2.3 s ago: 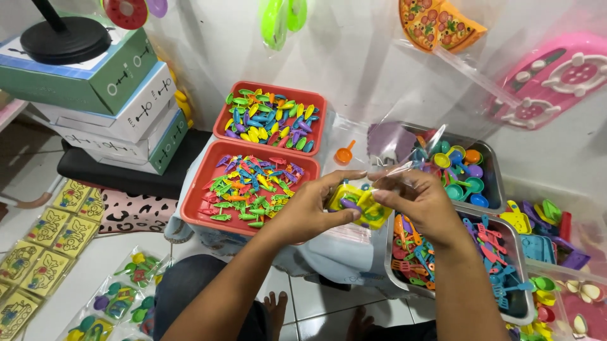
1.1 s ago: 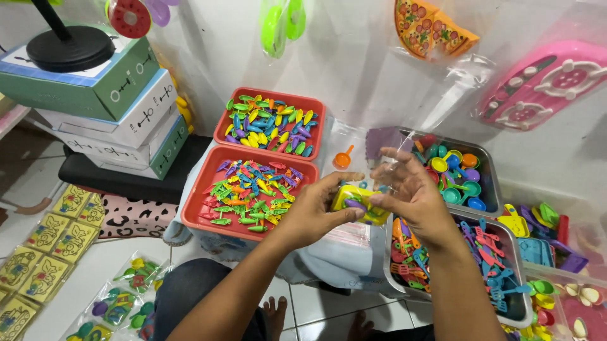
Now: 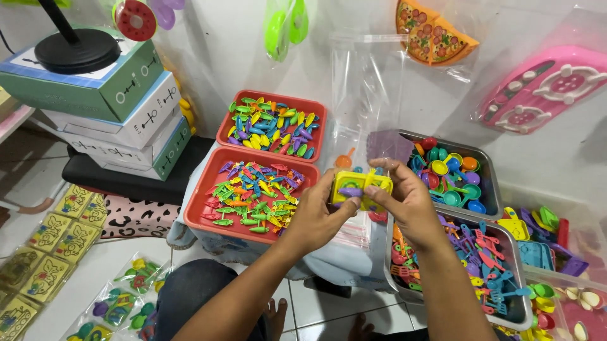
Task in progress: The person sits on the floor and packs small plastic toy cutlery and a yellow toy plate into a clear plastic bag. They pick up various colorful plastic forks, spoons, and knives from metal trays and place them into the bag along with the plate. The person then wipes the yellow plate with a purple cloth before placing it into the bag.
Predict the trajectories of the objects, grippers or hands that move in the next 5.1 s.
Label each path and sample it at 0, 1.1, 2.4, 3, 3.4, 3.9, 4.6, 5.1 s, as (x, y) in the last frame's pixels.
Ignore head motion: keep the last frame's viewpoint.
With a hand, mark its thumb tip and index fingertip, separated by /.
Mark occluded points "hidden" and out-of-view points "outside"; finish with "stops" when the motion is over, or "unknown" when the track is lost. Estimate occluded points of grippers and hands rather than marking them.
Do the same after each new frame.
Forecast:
left hand: (356, 203)/(352, 177) (356, 203)/(345, 161) (350, 205)/(344, 155) (352, 208)/(344, 160) (357, 208)/(347, 155) (353, 215)/(355, 171) stops
right hand: (370, 191)/(371, 163) (361, 200)/(371, 178) (364, 201)/(370, 170) (360, 207)/(369, 170) (359, 199)/(370, 167) (382, 180)/(382, 173) (383, 183)/(381, 174) (390, 180)/(383, 170)

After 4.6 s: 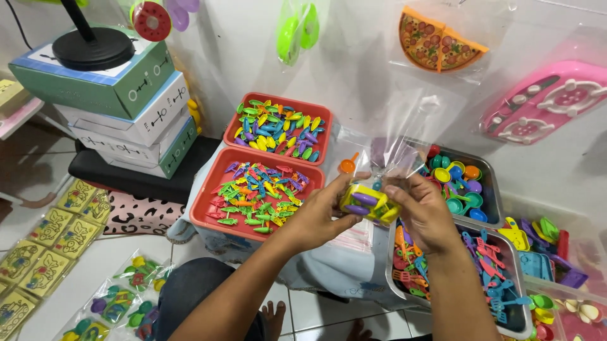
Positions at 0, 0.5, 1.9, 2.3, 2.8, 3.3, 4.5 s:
clear plastic bag with yellow toy plate: (374, 194) (372, 196) (343, 222) (341, 224) (335, 227) (349, 223) (368, 224)
small red toy pot: (379, 219) (379, 219) (379, 219) (379, 219) (370, 217) (438, 179) (386, 191)
left hand: (358, 220)/(366, 174) (358, 221)/(363, 174) (349, 179)/(352, 171) (335, 174)/(344, 163) (339, 176)/(348, 166) (356, 192)/(363, 179) (374, 210)/(379, 190)
right hand: (390, 188)/(388, 179) (397, 185)/(390, 175) (388, 200)/(384, 187) (382, 199)/(369, 190) (381, 211)/(376, 205) (446, 193)/(459, 175) (399, 222)/(430, 147)

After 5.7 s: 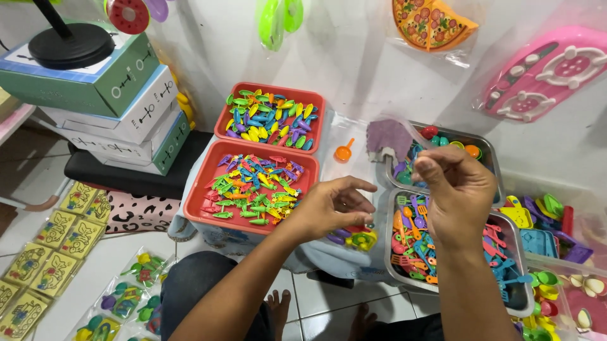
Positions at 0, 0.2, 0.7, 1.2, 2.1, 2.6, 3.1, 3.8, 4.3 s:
clear plastic bag with yellow toy plate: (359, 233) (358, 231) (366, 197) (366, 205) (343, 206) (325, 215) (317, 215) (315, 208) (333, 213)
small red toy pot: (355, 218) (356, 213) (347, 183) (348, 183) (333, 195) (315, 213) (308, 212) (303, 213) (322, 218)
small orange toy pan: (343, 152) (343, 152) (343, 152) (343, 152) (343, 152) (343, 152) (343, 152) (391, 150) (455, 146)
left hand: (368, 222)/(373, 188) (365, 226)/(374, 193) (357, 197)/(357, 167) (359, 201)/(361, 169) (342, 173)/(346, 149) (320, 159)/(331, 149) (325, 164)/(336, 156) (326, 167)/(338, 160) (340, 166)/(352, 161)
right hand: (421, 158)/(424, 155) (433, 160)/(437, 140) (371, 179)/(374, 170) (370, 191)/(373, 169) (362, 196)/(358, 186) (372, 162)/(366, 152) (337, 141)/(352, 124) (354, 133)/(354, 136) (478, 132)/(446, 129)

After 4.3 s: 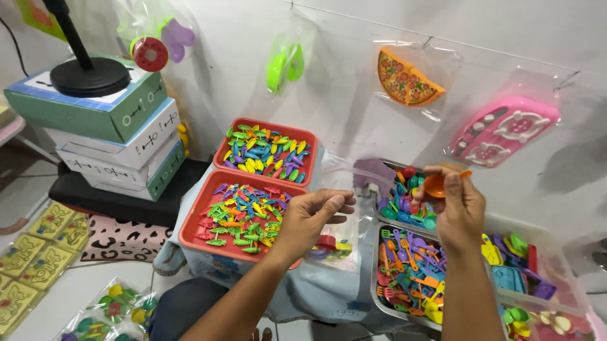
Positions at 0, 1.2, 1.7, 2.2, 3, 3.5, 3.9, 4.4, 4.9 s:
clear plastic bag with yellow toy plate: (335, 240) (351, 243) (355, 242) (350, 235) (351, 229) (350, 235) (349, 226) (348, 224) (349, 219)
small red toy pot: (326, 242) (343, 248) (344, 246) (337, 241) (338, 210) (342, 215) (337, 208) (336, 208) (338, 215)
small orange toy pan: (437, 185) (397, 212) (381, 220) (355, 241) (365, 211) (367, 222) (357, 214) (359, 216) (361, 219)
left hand: (342, 198)/(352, 193) (364, 224)/(371, 214) (364, 224)/(368, 210) (358, 211)/(361, 203) (349, 221)/(349, 199) (356, 228)/(357, 200) (349, 217)/(350, 197) (347, 211)/(347, 190) (336, 198)/(343, 192)
right hand: (456, 174)/(430, 170) (403, 212)/(401, 203) (383, 222)/(379, 217) (370, 210)/(370, 203) (361, 223)/(361, 202) (374, 200)/(372, 194) (358, 214)/(356, 203) (372, 203)/(367, 199) (377, 209)/(373, 201)

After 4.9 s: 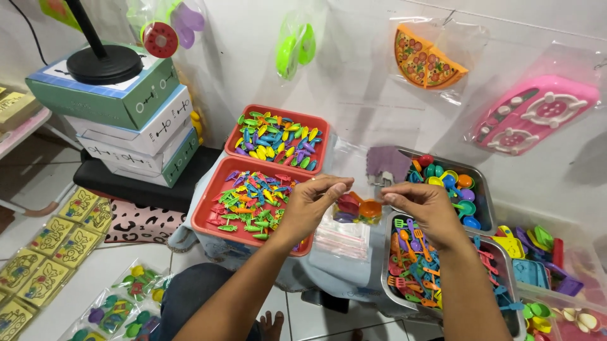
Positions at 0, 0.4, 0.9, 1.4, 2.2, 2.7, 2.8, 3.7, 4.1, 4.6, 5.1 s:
clear plastic bag with yellow toy plate: (358, 208) (354, 216) (356, 212) (356, 211) (348, 210) (345, 210) (348, 208) (387, 215) (370, 193) (364, 186) (364, 190)
small red toy pot: (347, 204) (350, 204) (347, 205) (350, 202) (342, 199) (340, 197) (345, 195) (369, 202) (350, 176) (336, 185) (342, 183)
small orange toy pan: (370, 208) (371, 211) (367, 212) (368, 207) (361, 206) (358, 203) (365, 203) (396, 203) (378, 176) (361, 177) (368, 179)
left hand: (344, 186)/(352, 180) (341, 181)/(347, 176) (341, 187)/(343, 171) (346, 194)/(332, 161) (334, 180)/(336, 178) (335, 181)/(338, 179) (336, 181)/(339, 178) (374, 226)/(374, 204) (353, 202)/(355, 185) (359, 216)/(356, 192) (360, 217)/(362, 201)
right hand: (389, 198)/(384, 190) (387, 192)/(382, 186) (390, 191)/(387, 184) (394, 184)/(391, 180) (387, 186)/(386, 178) (387, 193)/(388, 187) (391, 192)/(392, 187) (438, 179)/(438, 154) (377, 239)/(392, 167) (376, 217)/(386, 181) (381, 217)/(388, 205)

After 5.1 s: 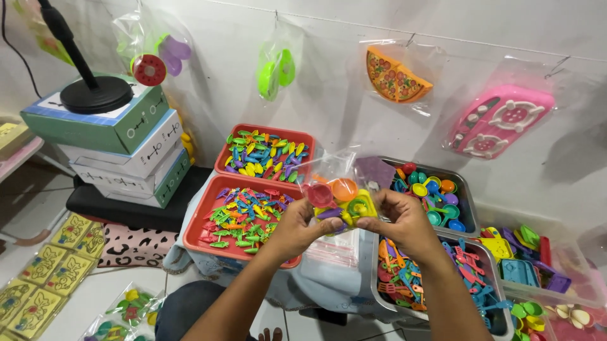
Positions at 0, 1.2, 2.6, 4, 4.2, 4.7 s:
clear plastic bag with yellow toy plate: (340, 200) (346, 306) (111, 333) (180, 336) stops
small red toy pot: (320, 195) (319, 303) outside (168, 340) outside (167, 336)
small orange toy pan: (343, 189) (348, 305) (85, 334) (166, 327) (165, 326) (178, 321)
left hand: (338, 226)/(339, 211) (364, 277)/(362, 271) outside/(97, 337) (175, 340)/outside (174, 340)/outside outside
right hand: (357, 225)/(363, 213) (357, 333)/(354, 304) outside/(180, 336) outside/(183, 337) outside/(175, 339) outside/(153, 340)

